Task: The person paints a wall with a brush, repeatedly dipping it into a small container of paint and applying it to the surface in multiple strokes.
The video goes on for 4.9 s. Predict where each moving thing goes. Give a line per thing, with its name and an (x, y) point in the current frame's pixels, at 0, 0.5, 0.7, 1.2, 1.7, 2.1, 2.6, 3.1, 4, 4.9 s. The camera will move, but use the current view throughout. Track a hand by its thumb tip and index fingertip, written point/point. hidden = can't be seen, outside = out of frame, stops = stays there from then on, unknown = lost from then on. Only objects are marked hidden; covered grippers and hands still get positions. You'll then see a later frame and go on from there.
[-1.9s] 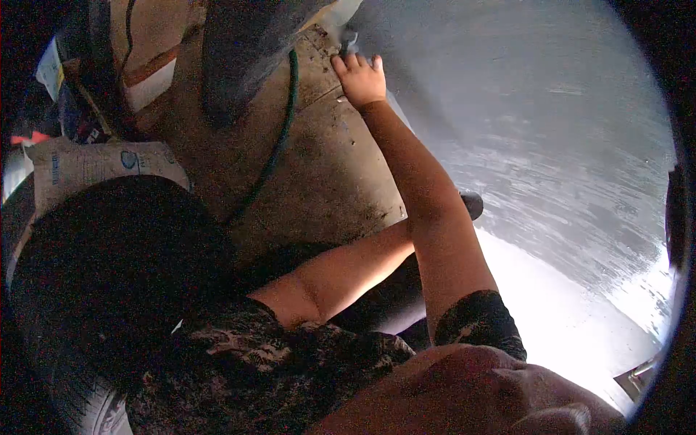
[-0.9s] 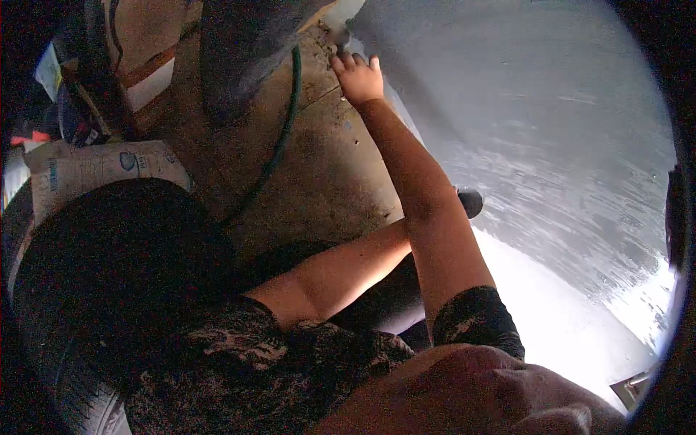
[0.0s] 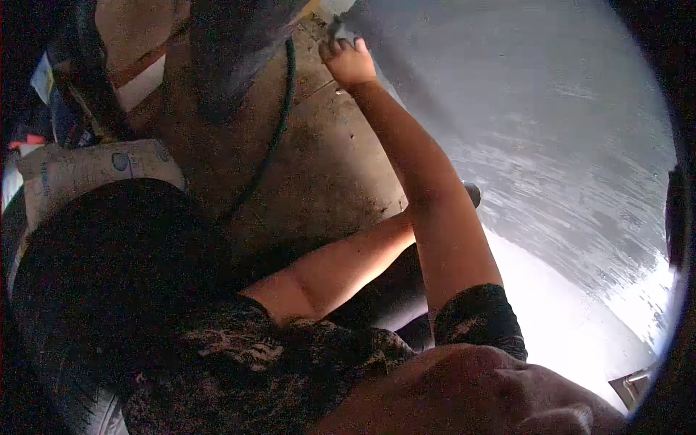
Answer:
small paintbrush: (340, 32) (341, 39) (341, 40) (346, 41) (354, 44) (359, 52) (363, 58) (368, 62) (365, 60) (360, 58)
right hand: (327, 57)/(325, 47) (331, 61)/(330, 55) (335, 66)/(336, 60) (341, 75)/(342, 69) (349, 62)/(345, 59) (354, 77)/(352, 70) (353, 90)/(352, 87) (348, 88)/(349, 83) (348, 91)/(346, 85) (369, 90)/(368, 88)

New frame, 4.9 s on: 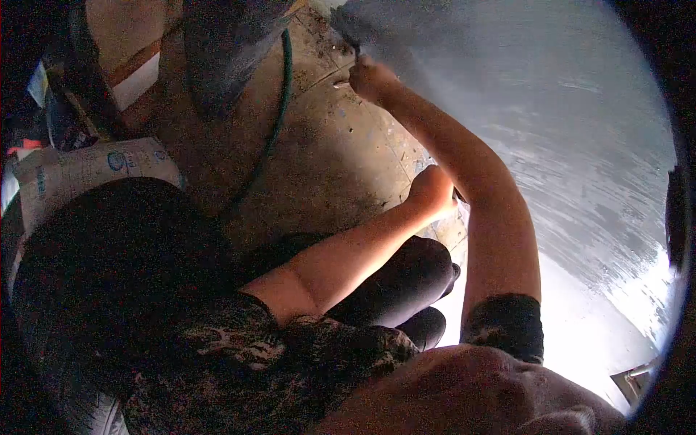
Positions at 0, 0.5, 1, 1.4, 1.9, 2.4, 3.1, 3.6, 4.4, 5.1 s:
small paintbrush: (357, 51) (362, 54) (373, 68) (372, 69) (375, 80) (377, 78) (375, 75) (374, 85) (396, 98) (395, 106)
left hand: (453, 196)/(451, 179) (452, 200)/(451, 185) (451, 199)/(450, 185) (452, 201)/(453, 180) (455, 203)/(453, 178) (455, 205)/(454, 181) (451, 202)/(451, 183) (452, 204)/(452, 186) (447, 206)/(449, 191) (449, 210)/(452, 189)
right hand: (366, 83)/(366, 82) (367, 82)/(365, 79) (381, 95)/(381, 92) (372, 81)/(382, 80) (374, 106)/(377, 104) (373, 107)/(374, 104) (380, 105)/(381, 105) (384, 113)/(382, 112) (400, 128)/(398, 127) (398, 135)/(397, 132)

